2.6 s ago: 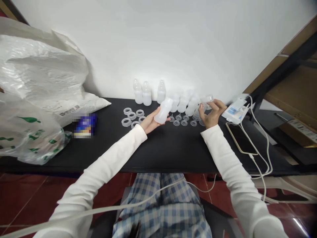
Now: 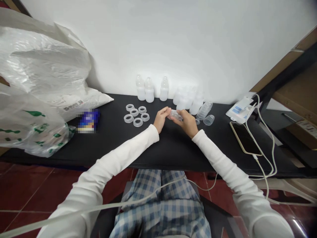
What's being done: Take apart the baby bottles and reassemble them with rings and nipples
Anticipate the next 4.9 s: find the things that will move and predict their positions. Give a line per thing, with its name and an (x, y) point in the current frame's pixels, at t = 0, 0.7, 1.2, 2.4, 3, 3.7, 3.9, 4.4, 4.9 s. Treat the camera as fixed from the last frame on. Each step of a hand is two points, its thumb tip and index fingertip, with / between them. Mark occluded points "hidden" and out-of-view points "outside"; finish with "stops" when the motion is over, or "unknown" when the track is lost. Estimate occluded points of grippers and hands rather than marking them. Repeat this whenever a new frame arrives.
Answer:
clear dome bottle cap: (177, 116) (222, 103) (214, 119) stops
translucent bottle screw ring: (170, 114) (161, 112) (162, 111) (167, 115) (161, 115) (155, 113) (151, 112) (144, 110) (143, 110)
clear silicone nipple: (174, 115) (166, 111) (166, 110) (172, 116) (189, 112) (197, 121) stops
translucent bottle screw ring: (164, 85) (164, 85) (164, 85) (164, 85) (164, 85) (164, 85) (164, 85) (164, 85) (170, 96)
left hand: (173, 106)/(166, 116) (161, 103)/(160, 112) (161, 104)/(160, 112) (169, 109)/(169, 110) (165, 116)/(160, 113) (158, 113)/(159, 110) (154, 112)/(153, 105) (148, 110)/(141, 106) (148, 106)/(138, 101)
right hand: (170, 118)/(174, 113) (215, 101)/(220, 98) (206, 118)/(214, 116) (172, 115)/(172, 118) (186, 114)/(188, 111) (194, 126)/(195, 123) (193, 123)/(195, 120) (171, 89)/(171, 80) (163, 85)/(165, 77)

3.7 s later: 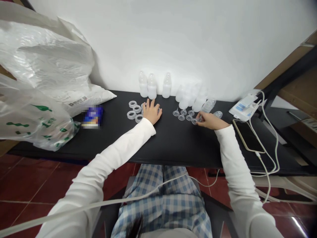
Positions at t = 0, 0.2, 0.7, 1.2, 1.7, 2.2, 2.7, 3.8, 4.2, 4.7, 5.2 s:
translucent bottle screw ring: (158, 110) (154, 108) (147, 106) (146, 107) stops
frosted baby bottle body: (166, 91) (166, 91) (166, 91) (167, 91) (168, 106) (170, 113) (165, 113) (165, 102) (171, 97) (177, 99) (180, 98)
clear dome bottle cap: (168, 76) (168, 76) (168, 76) (170, 78) (182, 103) (184, 113) (180, 113) (196, 108) (191, 111) stops
translucent bottle screw ring: (167, 82) (167, 82) (167, 82) (173, 93) (178, 103) (180, 113) (177, 113) (193, 109) (188, 111) stops
left hand: (161, 110)/(162, 107) (157, 108)/(156, 102) (151, 106)/(144, 103) (151, 103)/(141, 97) (170, 111)/(168, 101) (168, 108)/(168, 109) (159, 101)/(162, 109) (165, 103)/(164, 101) (172, 102)/(169, 96) (176, 104)/(173, 97) (174, 102)/(176, 102)
right hand: (197, 123)/(198, 120) (195, 120)/(197, 118) (175, 85)/(175, 77) (166, 82)/(168, 74) (183, 95)/(183, 100) (187, 105)/(184, 111) (181, 116)/(174, 116) (187, 110)/(197, 102) (183, 113)/(192, 106) (182, 114)/(189, 106) (181, 114)/(189, 107)

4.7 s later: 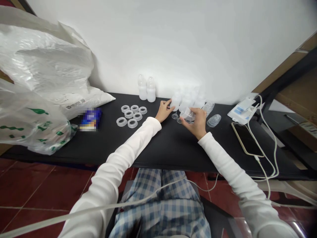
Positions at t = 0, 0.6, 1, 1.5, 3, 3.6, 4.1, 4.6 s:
clear dome bottle cap: (188, 115) (188, 115) (187, 114) (186, 113) (181, 116) (185, 115) (189, 110) (185, 115)
translucent bottle screw ring: (185, 114) (185, 114) (183, 112) (182, 112) (176, 114) (179, 113) (185, 109) (179, 116)
clear silicone nipple: hidden hidden hidden hidden (180, 116) (183, 114) (188, 110) (182, 116)
left hand: (174, 107)/(172, 100) (173, 105)/(175, 105) (176, 108)/(178, 112) (180, 110)/(179, 113) (177, 108)/(173, 116) (177, 108)/(173, 115) (174, 108)/(176, 111) (180, 113)/(174, 118)
right hand: (181, 117)/(187, 109) (180, 117)/(187, 110) (180, 116)/(187, 106) (181, 116)/(183, 106) (179, 117)/(178, 109) (179, 116)/(181, 112) (185, 111)/(188, 106) (183, 112)/(183, 114)

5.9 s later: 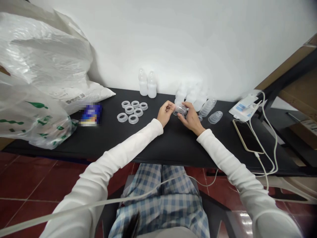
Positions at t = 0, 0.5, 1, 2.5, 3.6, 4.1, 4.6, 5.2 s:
clear dome bottle cap: (182, 109) (182, 110) (191, 107) (216, 111) stops
translucent bottle screw ring: (177, 108) (177, 108) hidden (171, 108) (169, 113) (160, 110) (155, 112) hidden
clear silicone nipple: (181, 108) (180, 109) hidden (174, 109) (173, 115) (173, 117) stops
right hand: (177, 114)/(179, 104) (177, 112)/(177, 101) (186, 111)/(183, 110) (189, 110)/(190, 105) (171, 117)/(169, 114) (173, 118)/(170, 117) (172, 118)/(170, 116) (152, 81)/(149, 74)

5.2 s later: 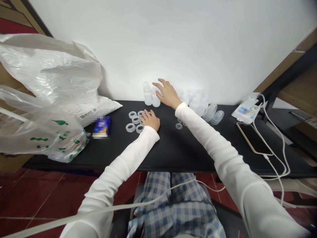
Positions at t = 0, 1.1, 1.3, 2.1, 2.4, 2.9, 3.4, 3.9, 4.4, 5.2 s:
frosted baby bottle body: (156, 100) (173, 120) (171, 122) (172, 111) (173, 108) (179, 106) (182, 106) stops
clear dome bottle cap: (155, 87) (187, 115) (187, 120) (211, 108) (212, 112) (204, 118) (199, 118) (197, 117) (187, 117) (177, 117)
translucent bottle screw ring: (156, 92) (183, 116) (182, 120) (208, 106) (208, 110) (201, 118) (196, 117) (193, 117) (178, 117) (167, 118)
clear silicone nipple: hidden hidden hidden hidden hidden hidden hidden hidden (183, 117) (170, 118)
left hand: (156, 119)/(151, 111) (177, 124)/(173, 114) (172, 116)/(172, 117) (172, 111)/(170, 109) (176, 111)/(170, 107) (177, 111)/(175, 104) (178, 110)/(177, 110) (180, 111)/(182, 115) (179, 111)/(175, 120) (169, 110)/(164, 115)
right hand: (156, 92)/(153, 86) (189, 106)/(189, 114) (182, 120)/(183, 116) (203, 110)/(211, 105) (203, 112)/(210, 104) (198, 116)/(198, 112) (194, 117)/(195, 112) (191, 116)/(193, 112) (181, 112)/(184, 115) (181, 122)/(176, 124)

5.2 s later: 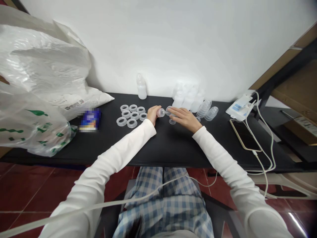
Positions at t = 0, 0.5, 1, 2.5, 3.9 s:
clear dome bottle cap: (171, 111) (228, 101) (217, 109) stops
translucent bottle screw ring: (160, 113) (160, 111) (161, 111) (169, 109) (154, 105)
clear silicone nipple: (164, 112) (164, 110) (166, 111) (174, 112) (184, 117)
left hand: (163, 105)/(158, 110) (160, 104)/(158, 109) (161, 105)/(159, 110) (171, 107)/(167, 107) (159, 110)/(160, 108)
right hand: (175, 117)/(170, 119) (222, 99)/(228, 95) (215, 107)/(216, 99) (172, 112)/(172, 110) (181, 118)/(179, 116)

